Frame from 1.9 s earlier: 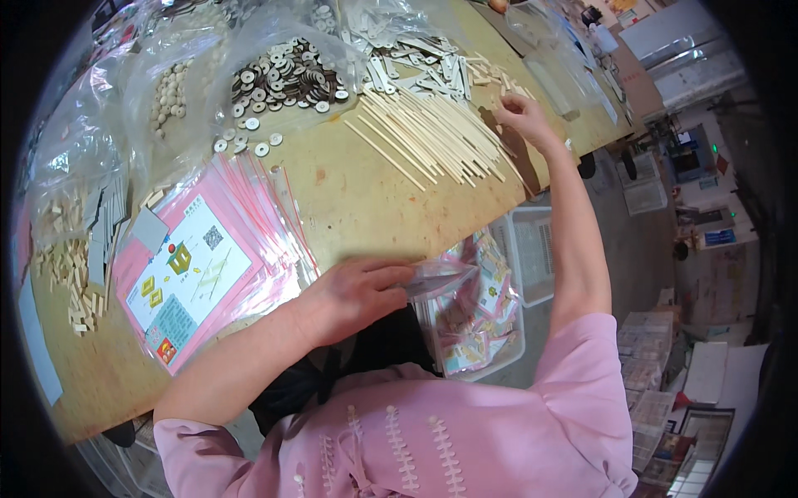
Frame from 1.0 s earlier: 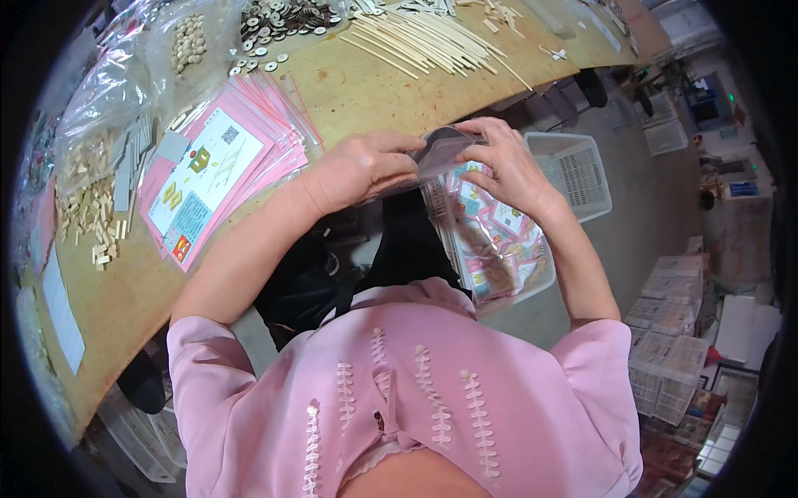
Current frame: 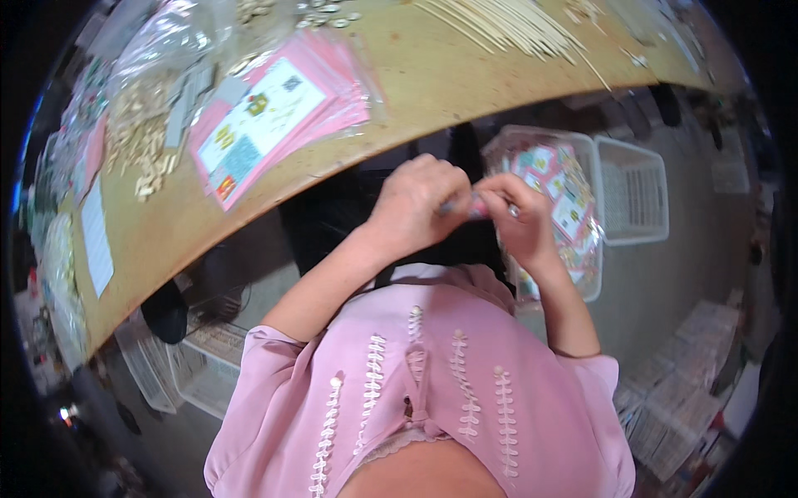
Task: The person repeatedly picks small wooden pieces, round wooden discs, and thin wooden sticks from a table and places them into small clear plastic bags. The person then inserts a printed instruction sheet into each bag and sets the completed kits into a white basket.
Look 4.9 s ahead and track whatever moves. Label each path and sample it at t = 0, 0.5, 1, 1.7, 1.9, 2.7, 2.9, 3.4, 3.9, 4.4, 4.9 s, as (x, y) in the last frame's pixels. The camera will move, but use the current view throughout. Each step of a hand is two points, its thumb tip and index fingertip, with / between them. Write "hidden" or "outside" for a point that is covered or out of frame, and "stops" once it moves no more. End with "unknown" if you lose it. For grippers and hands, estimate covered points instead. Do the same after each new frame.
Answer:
clear zip bag with pink instruction sheet: (471, 207) (573, 199) (534, 188) (534, 188) (534, 188) hidden hidden hidden hidden hidden hidden
clear zip bag with pink instruction sheet: (262, 120) (262, 120) (260, 131) (339, 185) (374, 207) (421, 190) (407, 215) (432, 228) (435, 214) stops
bunch of small wooden blocks: hidden hidden hidden hidden hidden hidden (139, 193) (139, 193) (160, 216) (165, 220) (169, 218)
left hand: (459, 202)/(453, 201) (347, 122)/(317, 80) (301, 132)/(297, 127) (366, 252)/(368, 243) (402, 254)/(403, 240) (398, 215)/(398, 213) (380, 213)/(375, 213) (145, 189)/(125, 183) (184, 221)/(158, 205) (177, 229)/(176, 202) (188, 220)/(178, 202)
right hand: (485, 192)/(483, 190) (626, 208)/(623, 203) (495, 189)/(488, 186) (416, 220)/(428, 235) (422, 240)/(424, 250) (423, 242)/(420, 220) (449, 225)/(441, 217) (465, 226)/(463, 222) (467, 215)/(467, 211) (471, 214)/(470, 208) unknown

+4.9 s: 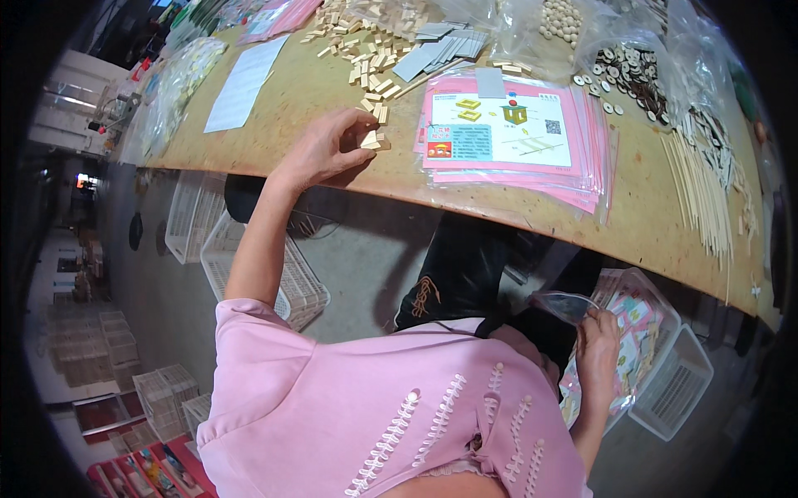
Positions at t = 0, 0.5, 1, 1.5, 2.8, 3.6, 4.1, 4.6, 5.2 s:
clear zip bag with pink instruction sheet: (563, 305) (561, 302) (556, 284) (550, 294) (549, 288) (561, 273) (564, 289) (587, 270) (588, 285)
bunch of small wooden blocks: (372, 139) (362, 141) (566, 288) hidden hidden hidden hidden hidden hidden
gray rectangular card: hidden hidden (427, 62) (427, 62) (437, 57) (583, 286) hidden hidden hidden
round wooden bead: hidden hidden hidden hidden hidden hidden (535, 17) (603, 214) hidden
left hand: (370, 149)/(370, 125) (376, 140)/(378, 130) (538, 287)/(552, 273) (411, 72)/(397, 45) (417, 58)/(412, 43) (542, 272)/(571, 257) (535, 29)/(534, 24) (608, 192)/(607, 183) (595, 107)/(589, 98)

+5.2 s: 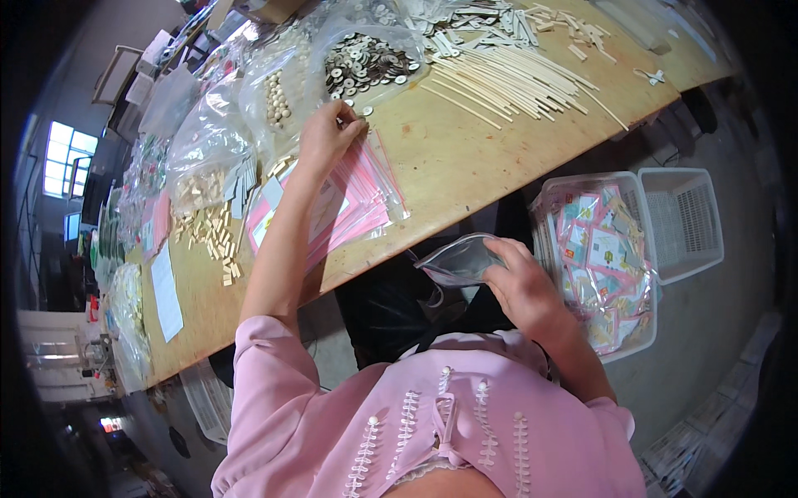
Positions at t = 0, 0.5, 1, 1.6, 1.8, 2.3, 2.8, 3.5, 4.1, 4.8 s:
clear zip bag with pink instruction sheet: (459, 261) (471, 247) (487, 260) (492, 247) (476, 249) (504, 223) (519, 203) (513, 201) (521, 188) (534, 197)
pair of thin wooden sticks: (464, 103) (471, 108) (475, 126) (439, 217) hidden hidden hidden hidden hidden hidden
flat white strips: hidden hidden hidden hidden hidden hidden (465, 34) (479, 26) (527, 139) hidden
left hand: (360, 123)/(352, 122) (460, 126)/(469, 111) (449, 124)/(463, 117) (443, 229)/(448, 217) (464, 248)/(468, 222) (486, 223)/(478, 214) (491, 234)/(479, 223) (497, 232)/(483, 228) (493, 216)/(494, 205) (488, 227)/(489, 219)
right hand: (493, 282)/(493, 276) (507, 271)/(506, 266) (519, 282)/(519, 279) (521, 273)/(523, 270) (511, 272)/(512, 269) (555, 214)/(553, 199) (459, 46)/(477, 37) (470, 26)/(481, 22) (555, 137)/(552, 129) (596, 129)/(594, 124)

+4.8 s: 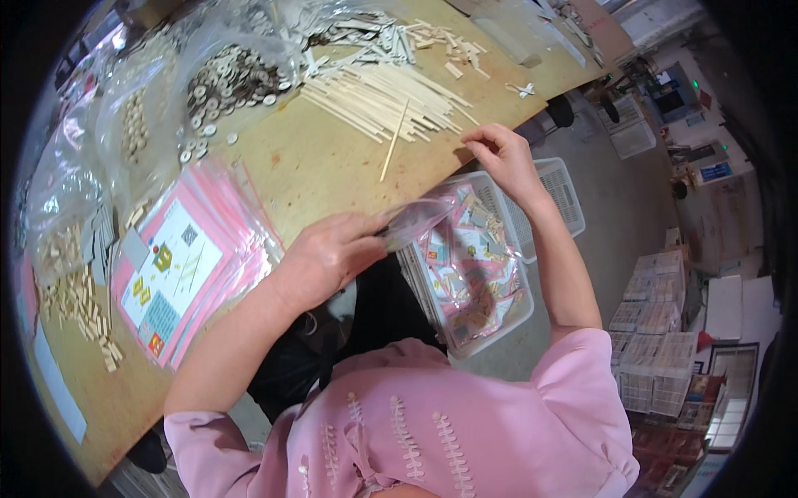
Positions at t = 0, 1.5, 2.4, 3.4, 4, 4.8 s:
clear zip bag with pink instruction sheet: (418, 220) (404, 221) (402, 225) (411, 271) (390, 339) (469, 262)
bunch of small flat wooden pieces: (471, 65) (486, 77) (444, 165) hidden hidden hidden
left hand: (373, 256)/(374, 248) (369, 264)/(369, 253) (377, 256)/(381, 239) (356, 251)/(365, 243) (376, 314)/(372, 314) (247, 271)/(223, 249)
right hand: (470, 145)/(468, 140) (486, 71)/(485, 77) (445, 172)/(434, 166) (464, 245)/(460, 238) (400, 297)/(395, 294) (490, 262)/(489, 247)

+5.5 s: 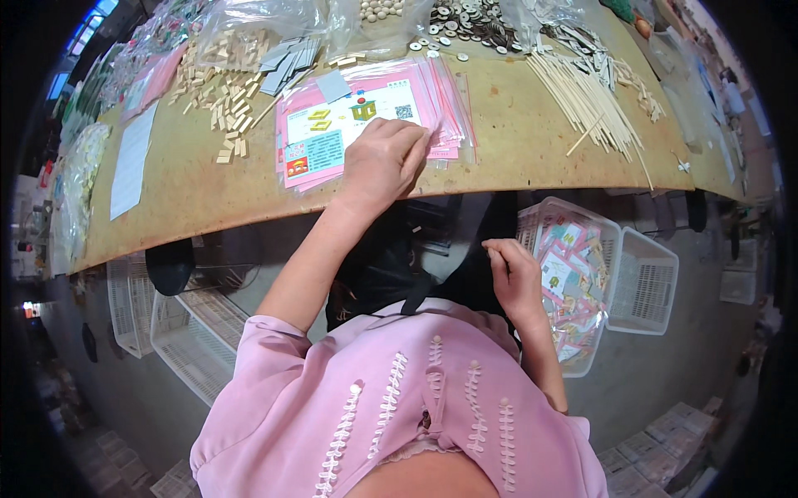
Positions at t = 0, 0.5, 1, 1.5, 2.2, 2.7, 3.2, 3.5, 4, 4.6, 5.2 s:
clear zip bag with pink instruction sheet: (353, 127) (318, 88) (431, 177) (443, 240) (471, 256) (446, 273) (460, 264) (451, 256) (443, 249) (445, 255) (438, 253)
bunch of small wooden blocks: hidden hidden hidden hidden (228, 152) (228, 152) (233, 152) (239, 147) (419, 243) (450, 260) (445, 258)
left hand: (426, 142)/(421, 136) (287, 88)/(294, 93) (436, 268)/(442, 260) (454, 283)/(458, 283) (446, 253)/(446, 248) (249, 163)/(223, 151) (231, 166)/(221, 160) (248, 148)/(232, 150) (420, 251)/(411, 220) (280, 61)/(267, 56) (280, 65)/(268, 50)
right hand: (492, 251)/(489, 245) (478, 252)/(473, 248) (471, 240)/(461, 252) (456, 271)/(454, 280) (486, 285)/(483, 262) (478, 280)/(477, 275) (490, 274)/(491, 269) (483, 271)/(482, 263) (461, 272)/(460, 264) (478, 276)/(474, 270) (473, 273)/(469, 265)

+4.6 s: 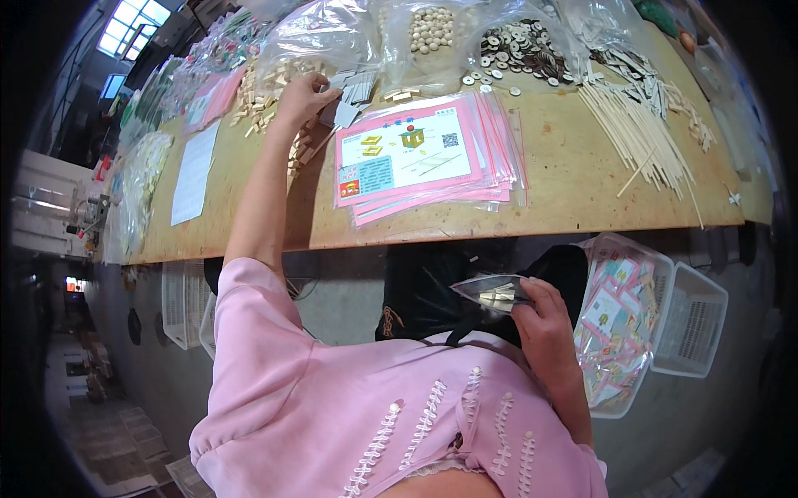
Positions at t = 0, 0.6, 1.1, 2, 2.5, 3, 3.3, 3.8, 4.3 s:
clear zip bag with pink instruction sheet: (491, 294) (486, 291) (490, 287) (517, 279) (520, 270) (521, 260) (538, 267) (561, 256) (565, 271)
gray rectangular card: (337, 82) (331, 83) (321, 85) hidden hidden hidden hidden hidden hidden
small round wooden discs: hidden hidden hidden hidden (567, 90) (567, 90) (538, 70) (683, 270) hidden
thin wooden stick: (636, 173) (636, 173) (636, 173) (636, 173) (636, 173) (636, 173) (636, 173) (636, 173) (624, 138)
left hand: (338, 91)/(324, 84) (338, 94)/(325, 79) (330, 91)/(326, 79) (417, 47)/(422, 39) (423, 52)/(418, 50) (511, 88)/(519, 78) (485, 72)/(484, 65) (600, 210)/(596, 195) (596, 130)/(608, 126)
right hand: (522, 315)/(519, 309) (518, 311)/(515, 304) (520, 308)/(520, 304) (540, 307)/(541, 304) (539, 301)/(543, 294) (541, 294)/(544, 290) (552, 301)/(555, 297) (574, 292)/(577, 290) (573, 307)/(578, 303)

